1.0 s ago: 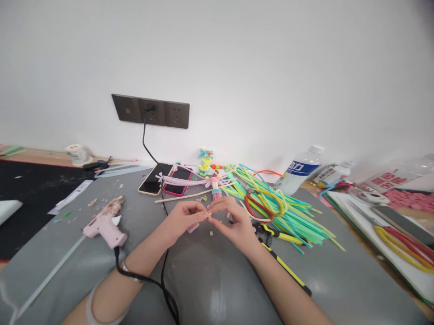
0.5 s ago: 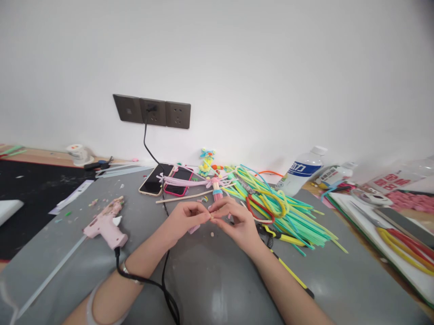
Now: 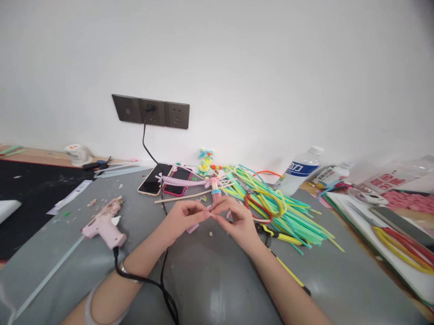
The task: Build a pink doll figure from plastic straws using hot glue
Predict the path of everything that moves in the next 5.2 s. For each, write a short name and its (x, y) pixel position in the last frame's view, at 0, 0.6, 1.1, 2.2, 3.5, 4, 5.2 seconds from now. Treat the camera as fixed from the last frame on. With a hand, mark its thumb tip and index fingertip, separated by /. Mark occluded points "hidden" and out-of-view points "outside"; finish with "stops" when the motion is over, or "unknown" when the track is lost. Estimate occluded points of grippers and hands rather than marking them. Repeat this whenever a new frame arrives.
small pink doll limb piece: (209, 212) (207, 213) (208, 212) (196, 211) stops
small pink doll limb piece: (193, 228) (193, 228) (193, 228) (193, 228) (197, 206) (197, 204) (203, 210)
left hand: (211, 212)/(206, 219) (210, 212)/(206, 219) (210, 212)/(205, 220) (199, 207)/(196, 212) (201, 208)/(198, 199) (198, 204)/(201, 202) (202, 210)/(200, 209)
right hand: (211, 215)/(213, 219) (210, 216)/(211, 217) (209, 214)/(212, 217) (211, 208)/(212, 213) (219, 199)/(221, 200) (218, 201)/(220, 201) (210, 211)/(211, 210)

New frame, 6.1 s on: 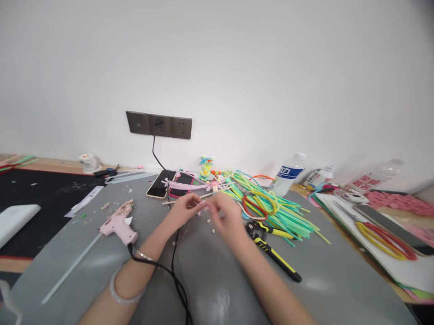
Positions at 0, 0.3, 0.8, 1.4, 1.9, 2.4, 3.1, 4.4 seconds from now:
pink hot glue gun: (119, 223) (119, 223) (119, 217) (242, 196) (234, 216) (234, 216) (236, 217) (141, 175)
left hand: (207, 205)/(200, 208) (206, 207)/(200, 207) (206, 204)/(204, 202) (204, 200)/(199, 198) (205, 202)/(202, 201) (205, 202)/(203, 201) (204, 202)/(203, 201) (200, 196)/(200, 191)
right hand: (205, 207)/(201, 215) (113, 261)/(125, 222) (118, 236)/(128, 213) (243, 206)/(227, 209) (233, 223)/(221, 224) (232, 223)/(222, 227) (233, 223)/(223, 230) (143, 189)/(155, 171)

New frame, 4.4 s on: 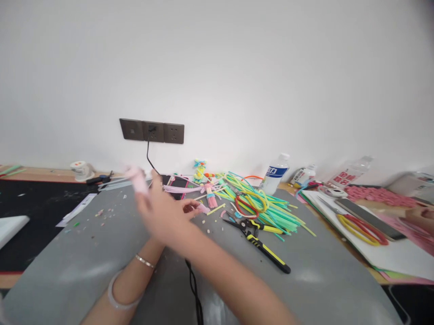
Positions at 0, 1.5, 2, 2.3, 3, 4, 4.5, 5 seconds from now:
pink hot glue gun: (138, 180) (103, 236) stops
small pink doll limb piece: hidden (200, 203) (204, 208) (207, 214) stops
tiny beige straw piece: (208, 231) (207, 231) (214, 205) (213, 208) (210, 212) (211, 212) hidden hidden
left hand: (195, 198)/(195, 194) (199, 203)/(197, 204) (202, 206)/(201, 208) (206, 211)/(205, 214) (208, 213)/(206, 217) (208, 213)/(208, 217) (208, 212)/(206, 215) (207, 213)/(205, 214)
right hand: (140, 193)/(151, 175) (214, 232)/(210, 233) (213, 205)/(215, 209) (212, 209)/(214, 214) (210, 212)/(212, 216) (210, 215)/(212, 219) (212, 210)/(214, 213) (210, 213)/(212, 216)

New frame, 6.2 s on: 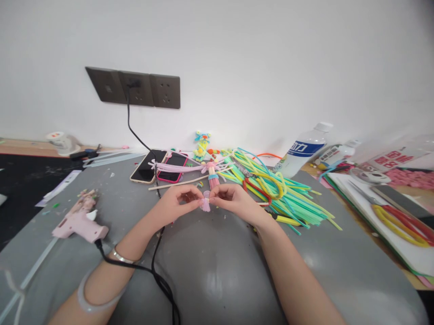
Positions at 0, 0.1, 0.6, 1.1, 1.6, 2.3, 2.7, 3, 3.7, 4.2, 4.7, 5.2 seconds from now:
small pink doll limb piece: (205, 204) (205, 204) (205, 205) (205, 204) (205, 205) (205, 206) (206, 207) (206, 206) (202, 193) (201, 191) (199, 187) (199, 188)
left hand: (204, 201)/(203, 202) (204, 201)/(203, 201) (205, 201)/(201, 199) (204, 201)/(200, 198) (205, 203)/(200, 200) (205, 203)/(200, 201) (205, 204)/(200, 201) (204, 204)/(200, 202) (197, 194)/(198, 197) (195, 193)/(198, 195) (193, 189)/(194, 192) (194, 189)/(195, 192)
right hand: (208, 200)/(210, 205) (208, 200)/(211, 205) (207, 202)/(210, 205) (208, 202)/(210, 206) (208, 203)/(211, 207) (207, 204)/(211, 208) (208, 203)/(210, 208) (208, 203)/(211, 207) (212, 188)/(216, 190) (229, 175)/(225, 188) (228, 177)/(230, 193) (226, 181)/(228, 195)

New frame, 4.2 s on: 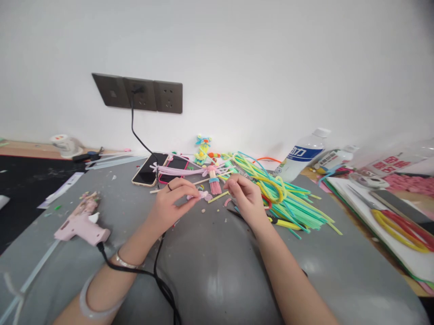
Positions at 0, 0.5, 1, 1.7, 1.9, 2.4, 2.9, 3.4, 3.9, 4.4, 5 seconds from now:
right hand: (230, 179)/(226, 191) (230, 181)/(231, 196) (228, 185)/(229, 198) (223, 196)/(232, 199) (225, 197)/(232, 200) (226, 200)/(236, 201) (227, 194)/(235, 200) (218, 194)/(224, 194) (230, 178)/(228, 178) (244, 171)/(254, 167) (229, 178)/(219, 169)

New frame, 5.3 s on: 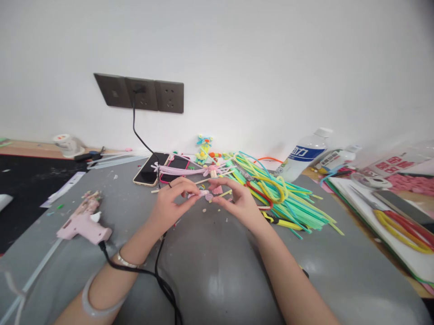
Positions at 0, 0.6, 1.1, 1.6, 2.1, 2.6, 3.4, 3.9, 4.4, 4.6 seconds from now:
right hand: (211, 197)/(209, 182) (218, 190)/(220, 191) (224, 181)/(220, 178) (205, 199)/(203, 201) (226, 179)/(227, 184) (249, 168)/(248, 183) (251, 178)/(251, 194) (244, 186)/(247, 196) (216, 191)/(219, 192) (213, 195)/(213, 197)

